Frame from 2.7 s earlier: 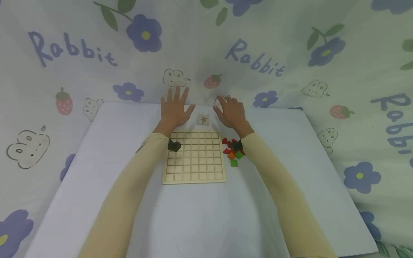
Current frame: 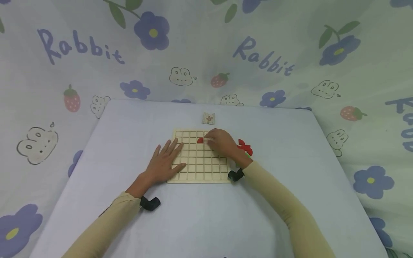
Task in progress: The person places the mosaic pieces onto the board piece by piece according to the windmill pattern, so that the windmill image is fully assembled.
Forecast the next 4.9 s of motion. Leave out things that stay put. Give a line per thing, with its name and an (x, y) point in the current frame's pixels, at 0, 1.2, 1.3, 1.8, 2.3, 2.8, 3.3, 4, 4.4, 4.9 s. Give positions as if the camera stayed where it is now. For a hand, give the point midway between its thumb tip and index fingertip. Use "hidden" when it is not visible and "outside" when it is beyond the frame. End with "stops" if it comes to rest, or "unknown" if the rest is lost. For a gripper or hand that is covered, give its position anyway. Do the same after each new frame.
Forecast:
red quarter-circle mosaic piece: hidden (232, 152) (232, 152) (230, 147) (213, 144) (200, 144) stops
right hand: (202, 140) (228, 154) (228, 154) (224, 150) (208, 146) (197, 145) (196, 146) (195, 147) (211, 146) (235, 142)

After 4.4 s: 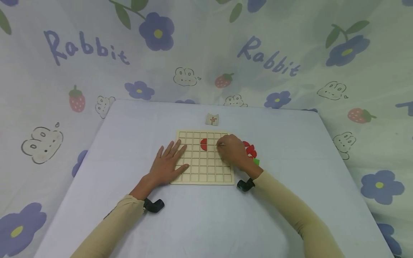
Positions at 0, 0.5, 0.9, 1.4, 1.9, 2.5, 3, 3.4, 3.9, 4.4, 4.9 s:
red quarter-circle mosaic piece: (246, 143) (246, 143) (247, 143) (237, 142) (216, 145) (210, 148) stops
right hand: (214, 147) (239, 144) (244, 145) (234, 143) (214, 143) (206, 148) (210, 149) (222, 149) (239, 148) (247, 149) (253, 151)

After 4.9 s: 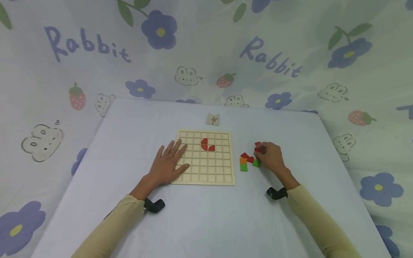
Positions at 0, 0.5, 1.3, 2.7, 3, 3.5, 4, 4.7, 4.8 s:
red quarter-circle mosaic piece: (257, 149) (254, 147) (247, 144) (223, 144) (220, 147) stops
right hand: (253, 152) (254, 150) (244, 146) (220, 146) (217, 147) (217, 150) (220, 149) (241, 144) (244, 142)

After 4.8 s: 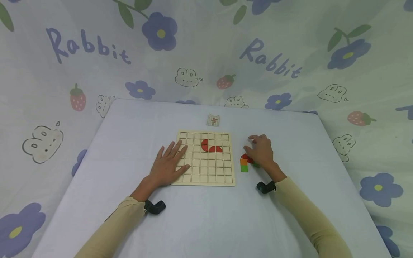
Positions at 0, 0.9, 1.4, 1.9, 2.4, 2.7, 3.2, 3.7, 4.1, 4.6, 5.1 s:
red quarter-circle mosaic piece: (255, 140) (254, 144) (251, 141) (239, 141) (224, 145) (217, 149) (211, 155) stops
right hand: (244, 143) (249, 146) (246, 142) (235, 141) (220, 146) (212, 152) (208, 156) (207, 157) (208, 158) (220, 158) (238, 156)

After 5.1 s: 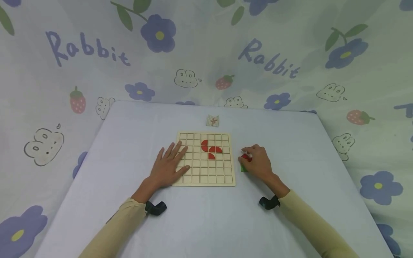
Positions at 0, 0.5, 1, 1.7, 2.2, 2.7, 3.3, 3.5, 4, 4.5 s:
red quarter-circle mosaic piece: (245, 156) (240, 156) (237, 158) (216, 163) (211, 162) stops
right hand: (237, 156) (237, 157) (233, 158) (213, 164) (208, 163) (206, 165) (206, 164) (208, 164) (219, 162) (239, 160)

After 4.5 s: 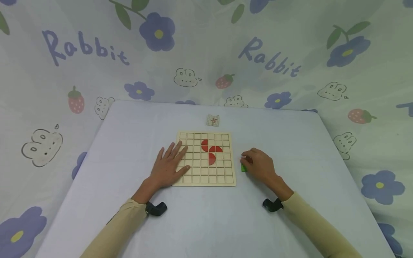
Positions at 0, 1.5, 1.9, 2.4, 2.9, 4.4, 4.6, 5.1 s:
red quarter-circle mosaic piece: (250, 162) (250, 162) (243, 166) (247, 172) (251, 177) (213, 152) (207, 150) (203, 147)
right hand: (239, 159) (249, 171) (239, 172) (244, 177) (247, 181) (213, 153) (207, 150) (203, 148)

